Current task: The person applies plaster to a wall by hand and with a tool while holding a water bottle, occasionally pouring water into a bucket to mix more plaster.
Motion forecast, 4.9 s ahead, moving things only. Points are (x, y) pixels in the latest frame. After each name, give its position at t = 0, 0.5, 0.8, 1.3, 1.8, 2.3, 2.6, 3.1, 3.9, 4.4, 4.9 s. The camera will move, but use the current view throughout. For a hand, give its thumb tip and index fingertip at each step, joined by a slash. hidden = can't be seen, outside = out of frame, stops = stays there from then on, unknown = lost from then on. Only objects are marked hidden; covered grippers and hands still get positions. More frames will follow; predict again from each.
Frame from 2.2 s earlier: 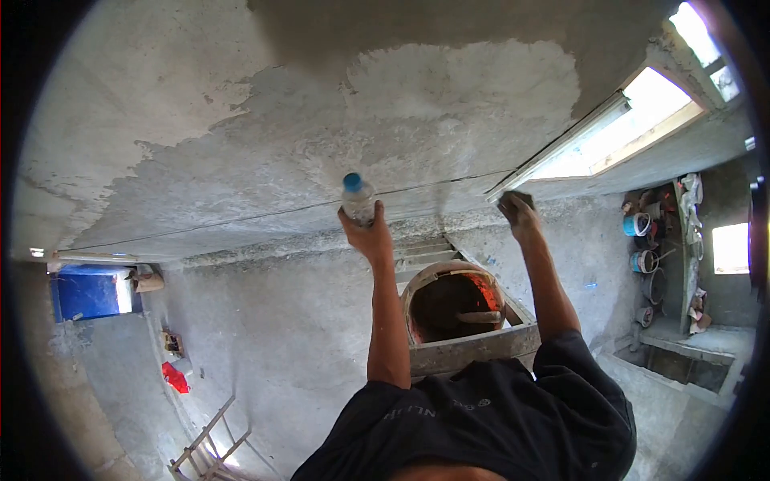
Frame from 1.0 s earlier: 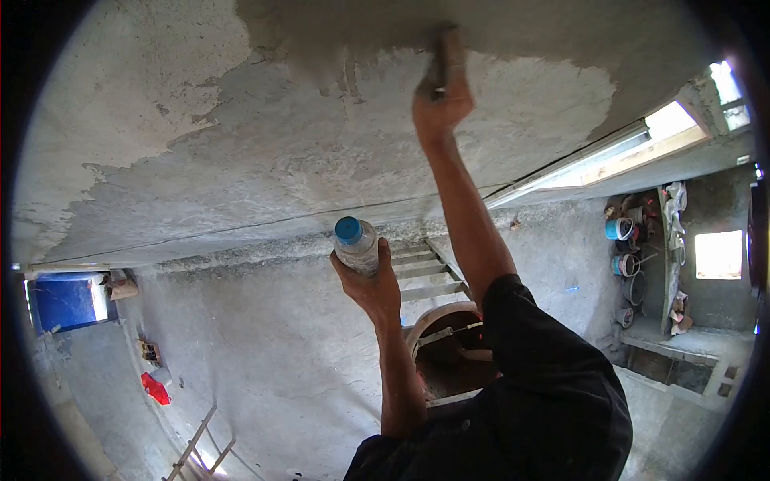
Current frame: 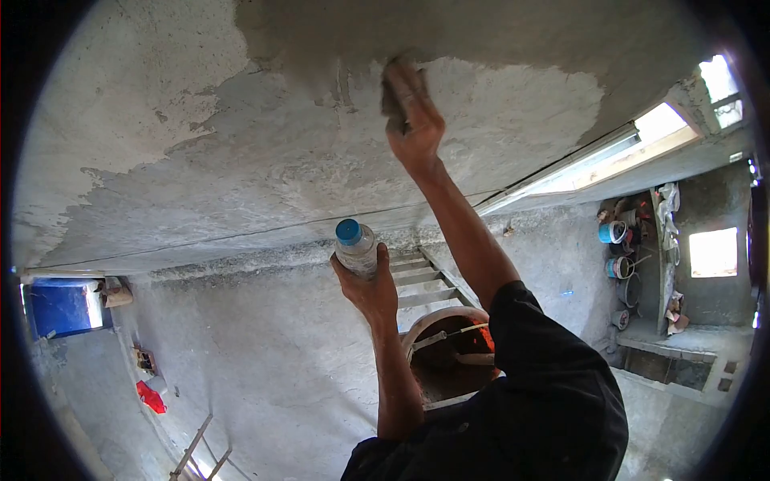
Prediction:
gray plaster-covered sponge: (398, 89) (407, 91) (307, 112) (337, 105) (378, 82) (399, 63) (330, 117) (337, 90) (314, 99) (348, 69) (344, 86)
right hand: (405, 95)/(394, 64) (391, 97)/(410, 65) (327, 114)/(319, 85) (339, 117)/(331, 82) (364, 92)/(367, 58) (379, 87)/(374, 49) (350, 125)/(317, 105) (338, 109)/(306, 89) (328, 110)/(291, 89) (342, 97)/(315, 70) (348, 106)/(318, 82)

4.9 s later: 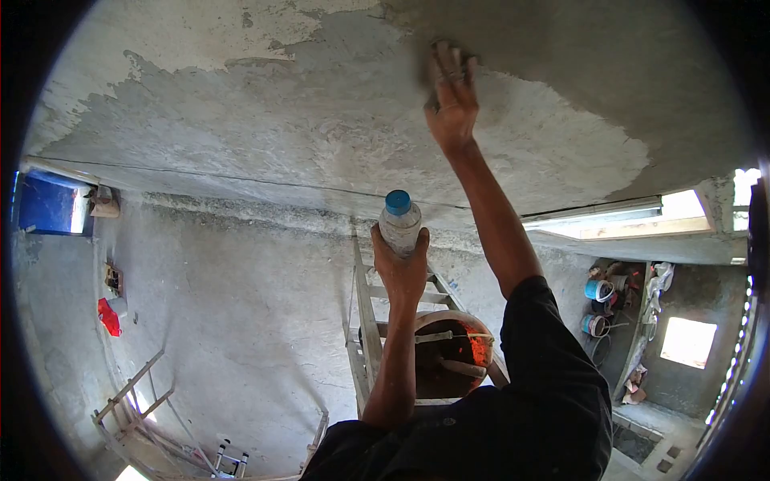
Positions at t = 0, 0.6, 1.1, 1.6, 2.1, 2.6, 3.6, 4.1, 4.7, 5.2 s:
gray plaster-covered sponge: (448, 69) (463, 68) (470, 57) (430, 63) (418, 76) (421, 71) (441, 49) (436, 58) (427, 106) (445, 109)
right hand: (439, 89)/(430, 54) (445, 84)/(444, 48) (448, 78)/(447, 40) (429, 84)/(423, 46) (431, 93)/(422, 54) (426, 86)/(410, 54) (436, 67)/(410, 51) (444, 74)/(413, 58) (439, 115)/(415, 99) (458, 123)/(434, 106)

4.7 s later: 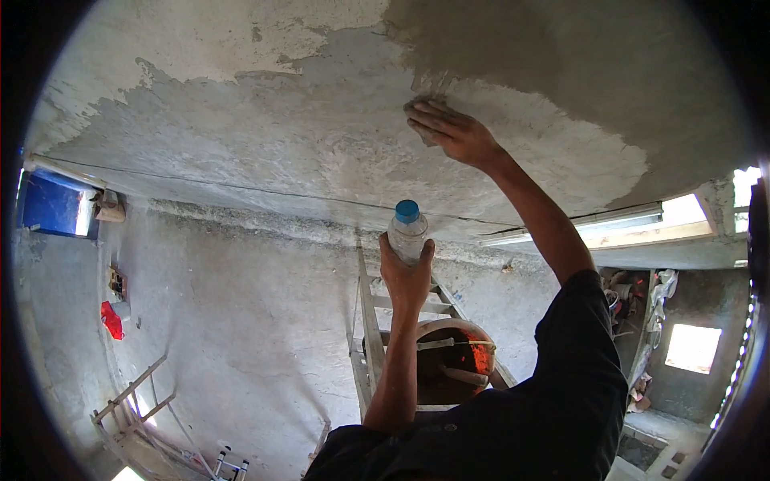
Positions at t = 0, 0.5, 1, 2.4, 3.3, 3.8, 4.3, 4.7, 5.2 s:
clear plastic water bottle with blue cap: (408, 231) (407, 231) (408, 232) (402, 233) (421, 251) (520, 352) (564, 341) (412, 249) (373, 238)
gray plaster-covered sponge: (428, 119) (446, 121) (493, 124) (416, 174) (490, 284) (542, 350) (570, 360) (509, 331) outside
left hand: (429, 243)/(401, 232) (430, 243)/(402, 233) (433, 244)/(399, 231) (430, 242)/(394, 232) (442, 259)/(413, 240) (518, 367)/(537, 330) (550, 351)/(580, 327) (446, 265)/(403, 244) (398, 243)/(367, 238)
right hand: (440, 127)/(416, 112) (459, 135)/(434, 119) (498, 143)/(489, 119) (428, 185)/(410, 164) (488, 283)/(488, 269) (546, 349)/(542, 336) (577, 362)/(570, 346) (512, 333)/(506, 317) outside

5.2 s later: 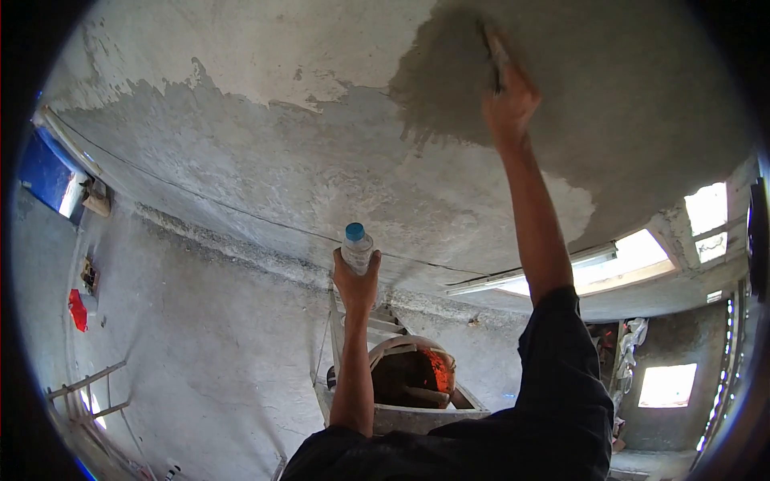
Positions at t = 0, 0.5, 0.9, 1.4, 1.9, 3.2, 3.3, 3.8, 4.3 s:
gray plaster-covered sponge: (491, 57) (471, 59) (416, 130) (423, 143) (420, 144) (452, 154) (488, 131) (425, 151) (407, 142)
right hand: (484, 74)/(485, 43) (461, 84)/(446, 54) (427, 143)/(415, 121) (440, 153)/(419, 135) (436, 152)/(414, 135) (472, 165)/(454, 145) (497, 148)/(486, 123) (444, 162)/(425, 146) (422, 156)/(404, 135)

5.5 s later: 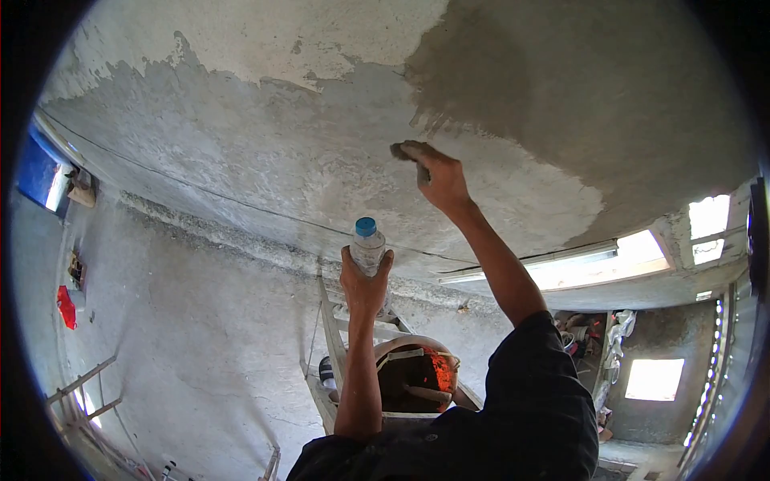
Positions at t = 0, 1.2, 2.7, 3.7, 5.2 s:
gray plaster-covered sponge: (410, 156) (450, 128) (453, 127) (421, 284) (418, 96)
right hand: (424, 162)/(407, 140) (446, 123)/(469, 82) (452, 121)/(469, 82) (419, 275)/(412, 272) (438, 102)/(423, 75)

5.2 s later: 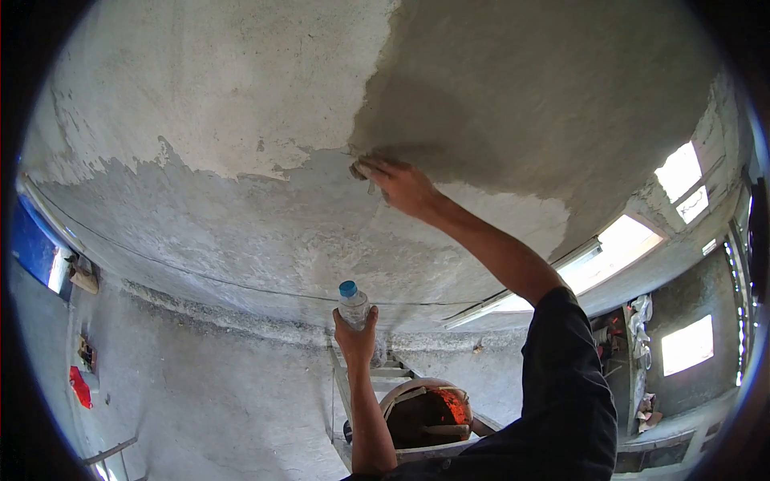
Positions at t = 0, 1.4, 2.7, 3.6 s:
gray plaster-covered sponge: (365, 170) (416, 124) (377, 174) hidden
right hand: (383, 170)/(364, 150) (410, 138)/(396, 111) (373, 178)/(361, 150) (395, 163)/(404, 122)

